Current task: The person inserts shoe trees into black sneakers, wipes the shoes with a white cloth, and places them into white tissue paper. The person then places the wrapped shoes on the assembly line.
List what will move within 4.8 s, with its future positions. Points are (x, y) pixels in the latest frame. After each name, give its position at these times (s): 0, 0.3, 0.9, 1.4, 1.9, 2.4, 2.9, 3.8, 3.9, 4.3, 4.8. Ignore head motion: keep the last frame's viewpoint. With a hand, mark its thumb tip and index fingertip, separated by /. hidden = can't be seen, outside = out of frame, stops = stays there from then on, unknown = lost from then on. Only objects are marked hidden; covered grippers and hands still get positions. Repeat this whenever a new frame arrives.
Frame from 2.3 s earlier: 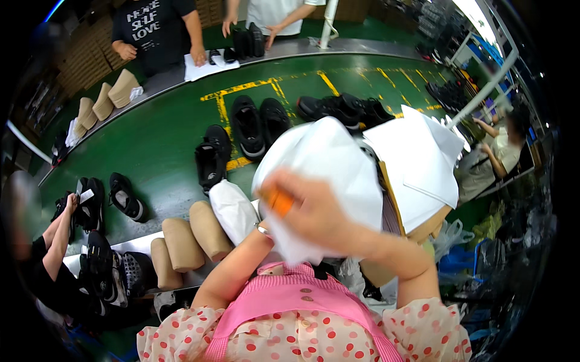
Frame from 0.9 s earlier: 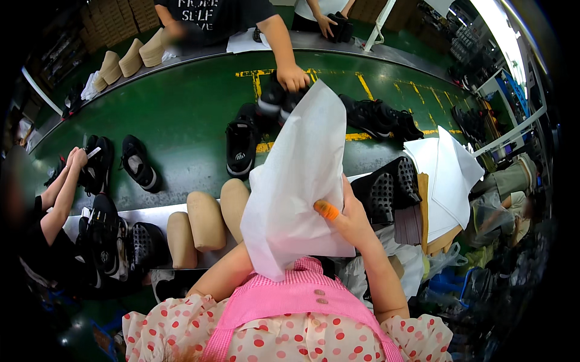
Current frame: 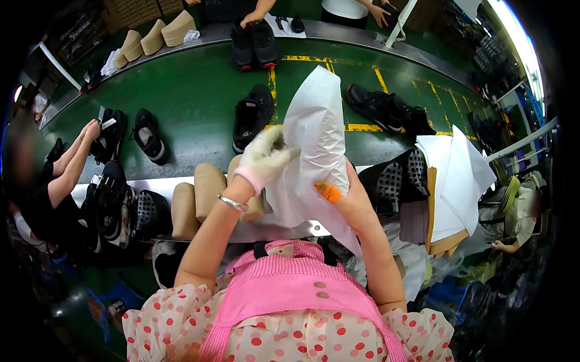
white tissue paper sheet: (313, 154) (319, 121) (296, 141) (290, 148) (268, 133) (274, 144) (259, 114) (321, 166) (321, 171) (341, 184) (335, 168)
left hand: (296, 153)/(289, 138) (318, 157)/(305, 133) (272, 128)/(292, 122) (253, 159)/(288, 139) (268, 148)/(283, 132) (248, 128)/(282, 123) (262, 139)/(282, 128) (287, 130)/(282, 125) (270, 123)/(277, 142) (307, 140)/(302, 155) (258, 134)/(288, 130)
right hand: (318, 185)/(339, 154) (315, 170)/(360, 130) (335, 149)/(324, 138) (335, 180)/(309, 174) (305, 198)/(304, 179) (312, 172)/(316, 157) (331, 171)/(315, 162) (368, 164)/(362, 170) (366, 168)/(362, 171) (372, 178)/(372, 179) (383, 163)/(376, 167)

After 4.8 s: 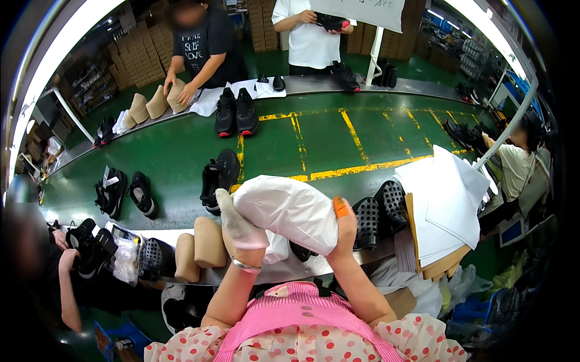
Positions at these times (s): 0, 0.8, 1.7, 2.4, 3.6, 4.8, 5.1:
white tissue paper sheet: (288, 211) (303, 212) (215, 202) (219, 177) (213, 172) (199, 179) (192, 184)
black sneaker: (220, 179) (220, 179) (220, 179) (214, 172) (212, 168) (201, 172) (196, 174)
left hand: (221, 190)/(245, 184) (293, 234)/(297, 216) (219, 203)/(231, 202) (215, 176)/(214, 170) (213, 179)/(212, 168) (202, 185)/(195, 183) (189, 183)/(183, 167)
right hand: (338, 199)/(329, 204) (344, 215)/(329, 215) (235, 229)/(248, 209) (237, 190)/(254, 183) (226, 181)/(229, 178) (210, 186)/(214, 175) (203, 192)/(207, 182)

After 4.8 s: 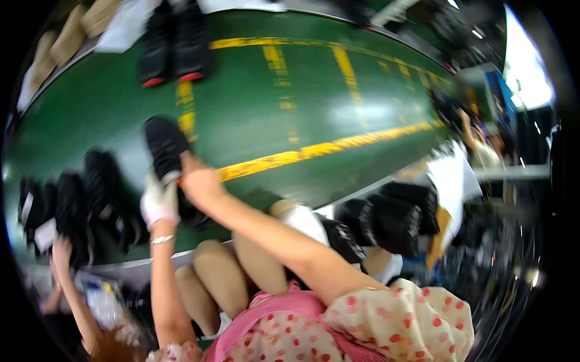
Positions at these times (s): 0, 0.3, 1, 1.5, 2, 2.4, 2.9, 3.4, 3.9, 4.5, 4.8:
white tissue paper sheet: (170, 176) (157, 183) (133, 194) (116, 203) stops
black sneaker: (169, 158) (159, 165) (144, 170) (118, 184) stops
black sneaker: hidden hidden hidden (155, 128) (158, 127) (186, 142) (199, 163) (194, 172) stops
black sneaker: hidden hidden hidden (225, 106) (232, 100) (234, 117) (238, 149) (241, 151) stops
left hand: (174, 177)/(157, 173) (153, 184)/(135, 160) (146, 187)/(133, 156) (126, 218)/(101, 189) (155, 156)/(135, 124) (192, 134)/(190, 116) (199, 154)/(203, 146) (238, 142)/(232, 120) (231, 134)/(229, 129) (233, 135)/(230, 134) (233, 136)/(233, 136)
right hand: (188, 174)/(190, 154) (175, 183)/(176, 163) (155, 184)/(165, 163) (153, 215)/(154, 190) (248, 138)/(247, 124) (258, 162)/(257, 152) (263, 162)/(253, 145) (258, 132)/(254, 125) (253, 132)/(245, 131) stops

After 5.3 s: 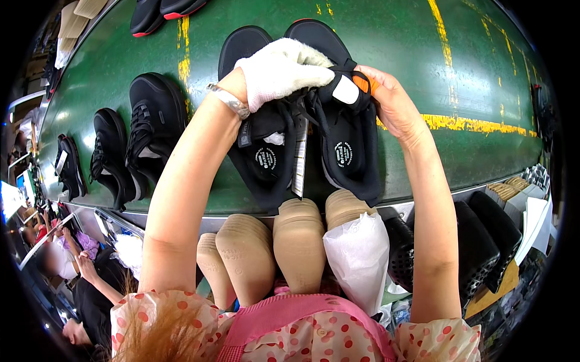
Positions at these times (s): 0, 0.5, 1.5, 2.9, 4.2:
black sneaker: (261, 124) (261, 124) (253, 110) (219, 151) (219, 151)
black sneaker: (337, 110) (337, 136) stops
tan cardboard shoe tree: hidden hidden hidden (258, 264) (280, 293)
left hand: (327, 80)/(327, 76) (240, 135)/(218, 85) (231, 138)/(209, 125) (216, 240)/(216, 230) (245, 230)/(256, 211)
right hand: (361, 84)/(342, 70) (391, 134)/(366, 92) (283, 146)/(298, 123) (273, 215)/(260, 198) (291, 305)/(285, 287)

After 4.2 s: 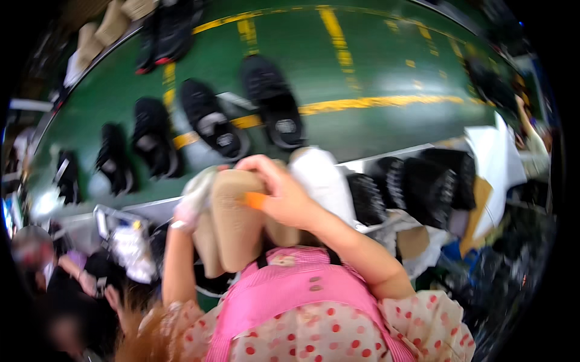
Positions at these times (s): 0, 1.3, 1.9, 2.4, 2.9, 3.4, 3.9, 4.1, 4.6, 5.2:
tan cardboard shoe tree: (238, 217) (452, 243) hidden hidden hidden hidden hidden hidden hidden hidden
white tissue paper sheet: hidden (505, 223) (296, 290) (282, 277) (304, 289) (307, 305) (273, 342) (303, 344) (275, 328) (267, 268)
left hand: (214, 182)/(223, 175) (452, 215)/(448, 204) (298, 255)/(311, 238) (279, 266)/(288, 250) (274, 274)/(277, 260) (324, 322)/(317, 324) (265, 354)/(258, 323) outside/(281, 335) (259, 353)/(256, 313) (236, 293)/(254, 239)
right hand: (240, 203)/(231, 175) (518, 203)/(517, 200) (313, 304)/(293, 313) (317, 273)/(310, 223) (332, 312)/(325, 238) (335, 286)/(341, 264) (323, 350)/(304, 329) (336, 346)/(310, 337) (319, 310)/(307, 307) (314, 292)/(314, 240)

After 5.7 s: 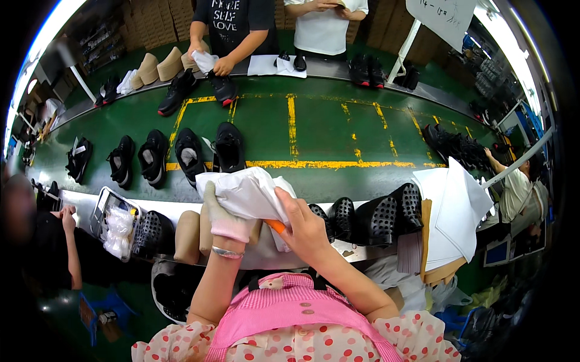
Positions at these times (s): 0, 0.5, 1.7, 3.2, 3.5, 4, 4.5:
black sneaker: (228, 148) (228, 148) (228, 148) (228, 148) (228, 148) (228, 148) (211, 146)
white tissue paper sheet: (249, 195) (265, 185) (320, 231) (309, 282) (311, 285) (278, 252) (256, 182)
left hand: (210, 181)/(234, 172) (227, 177)/(254, 162) (277, 166)/(283, 191) (290, 259)/(298, 251) (292, 268)/(309, 241) (236, 230)/(241, 215) (211, 160)/(209, 157)
right hand: (275, 220)/(280, 188) (298, 217)/(299, 206) (359, 227)/(357, 235) (323, 254)/(314, 253) (314, 249)/(303, 255) (299, 281)/(306, 251) (267, 200)/(282, 190)

